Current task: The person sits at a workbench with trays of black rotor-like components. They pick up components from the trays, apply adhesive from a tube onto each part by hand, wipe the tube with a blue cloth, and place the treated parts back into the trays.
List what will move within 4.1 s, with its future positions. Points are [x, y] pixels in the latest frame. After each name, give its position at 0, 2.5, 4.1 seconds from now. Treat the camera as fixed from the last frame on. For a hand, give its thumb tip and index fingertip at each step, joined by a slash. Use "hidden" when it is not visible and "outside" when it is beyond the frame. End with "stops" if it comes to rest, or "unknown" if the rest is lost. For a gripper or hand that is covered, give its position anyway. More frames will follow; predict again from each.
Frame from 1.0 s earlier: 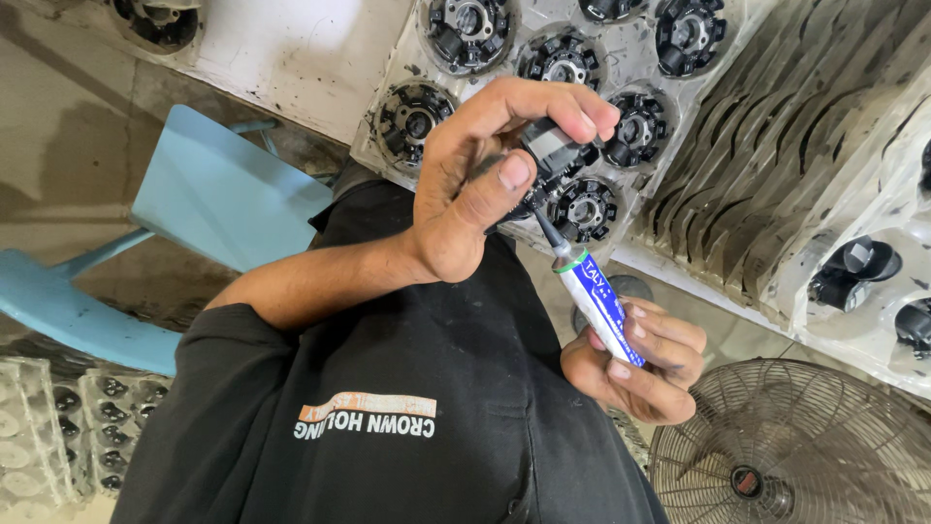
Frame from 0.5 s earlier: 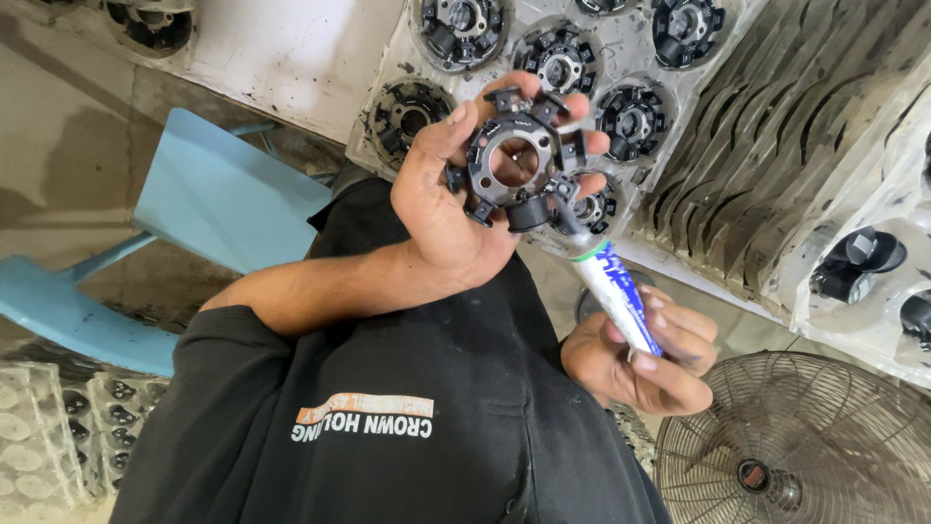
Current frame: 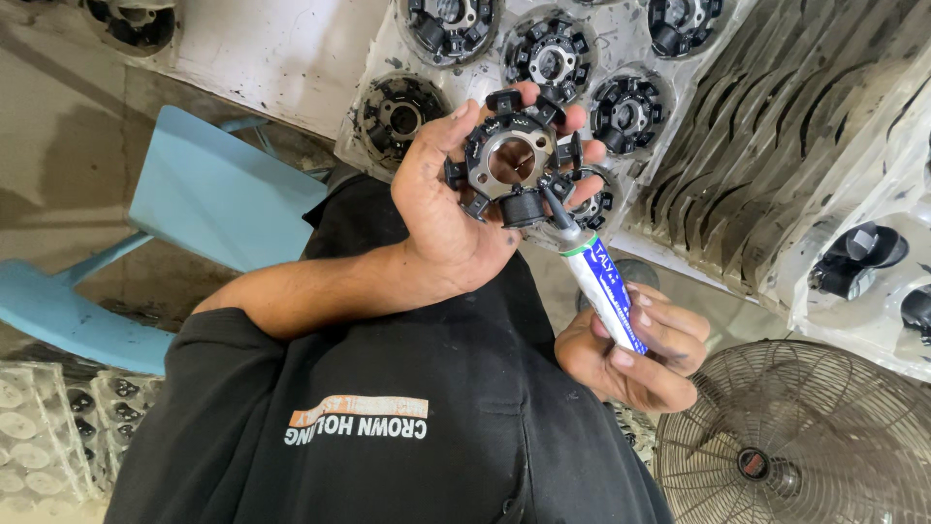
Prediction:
blue and white adhesive tube: [602, 288] [587, 176] outside
black round stator with metal hub: [512, 160] outside outside
clear plastic tray partly filled with stators: [567, 65] [567, 65] outside
left hand: [459, 109]/[524, 109] outside outside
right hand: [605, 309]/[634, 347] [599, 202]/[602, 178] outside

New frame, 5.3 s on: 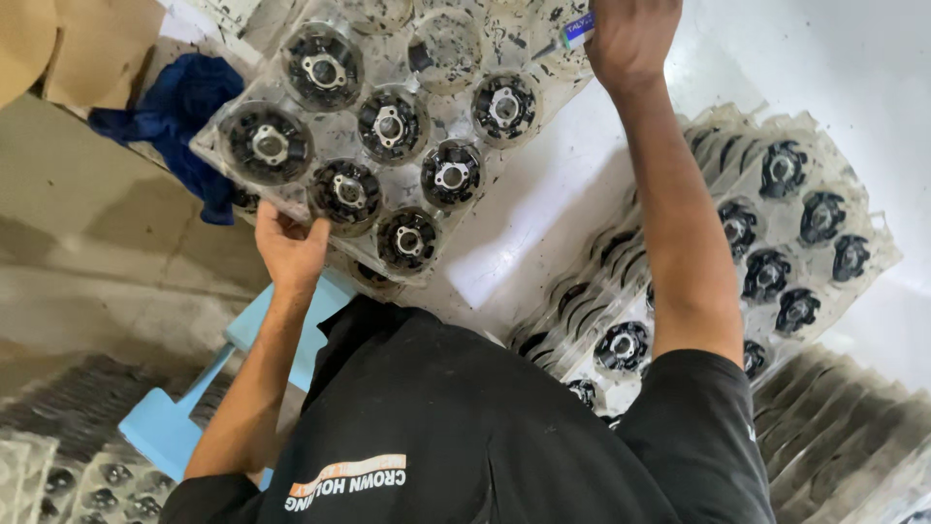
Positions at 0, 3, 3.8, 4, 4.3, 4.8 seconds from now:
blue and white adhesive tube: [580, 28] [684, 503] [632, 495] [633, 490] [619, 489] [609, 469]
clear plastic tray partly filled with stators: [436, 58] [687, 364] [732, 389] [746, 391] [732, 379] [726, 349]
small dark flat piece: hidden hidden [676, 290] [586, 257] [481, 217] [521, 267]
left hand: [322, 218]/[297, 191] [704, 343]/[715, 337] [668, 295]/[690, 294] [525, 213]/[539, 206] [494, 219]/[500, 212] [501, 277]/[529, 282]
right hand: [615, 13]/[604, 5] [679, 476]/[688, 492] [620, 491]/[628, 485] [622, 487]/[629, 481] [606, 482]/[616, 480] [589, 460]/[598, 464]

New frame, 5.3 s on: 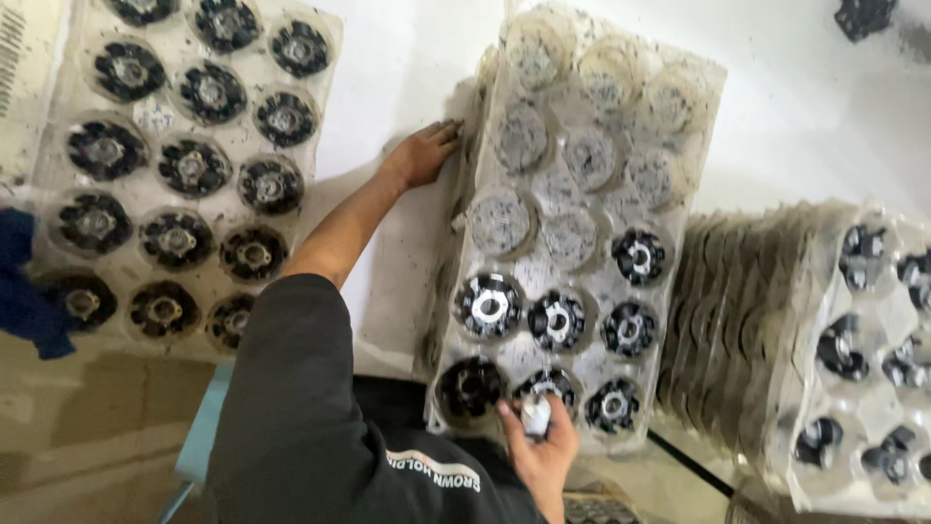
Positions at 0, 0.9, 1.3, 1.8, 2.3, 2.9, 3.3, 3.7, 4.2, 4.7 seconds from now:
blue and white adhesive tube: [535, 416] [555, 393] [549, 400] [664, 501] [718, 506] [738, 471] [755, 485] [841, 488] [885, 487] outside
clear plastic tray partly filled with stators: [570, 236] [570, 233] [573, 244] [580, 257] stops
small black coil bobbin: hidden hidden hidden [831, 342] [828, 358] [858, 376] [727, 433] [673, 394] [686, 401] [740, 482]
left hand: [443, 154]/[466, 132] [409, 191]/[405, 162] [374, 230]/[366, 204] [576, 347]/[576, 313] [838, 401]/[885, 396] [871, 422]/outside [751, 483]/[756, 458] [701, 439]/[686, 390] [711, 446]/[707, 403] [756, 518]/[780, 491]
right hand: [507, 406]/[523, 409] [521, 383]/[535, 386] [525, 409]/[531, 389] [657, 520]/[648, 483] [741, 515]/[739, 491] [755, 487]/[753, 463] [777, 502]/[773, 472] [856, 518]/[850, 488] [891, 511]/[888, 489] outside

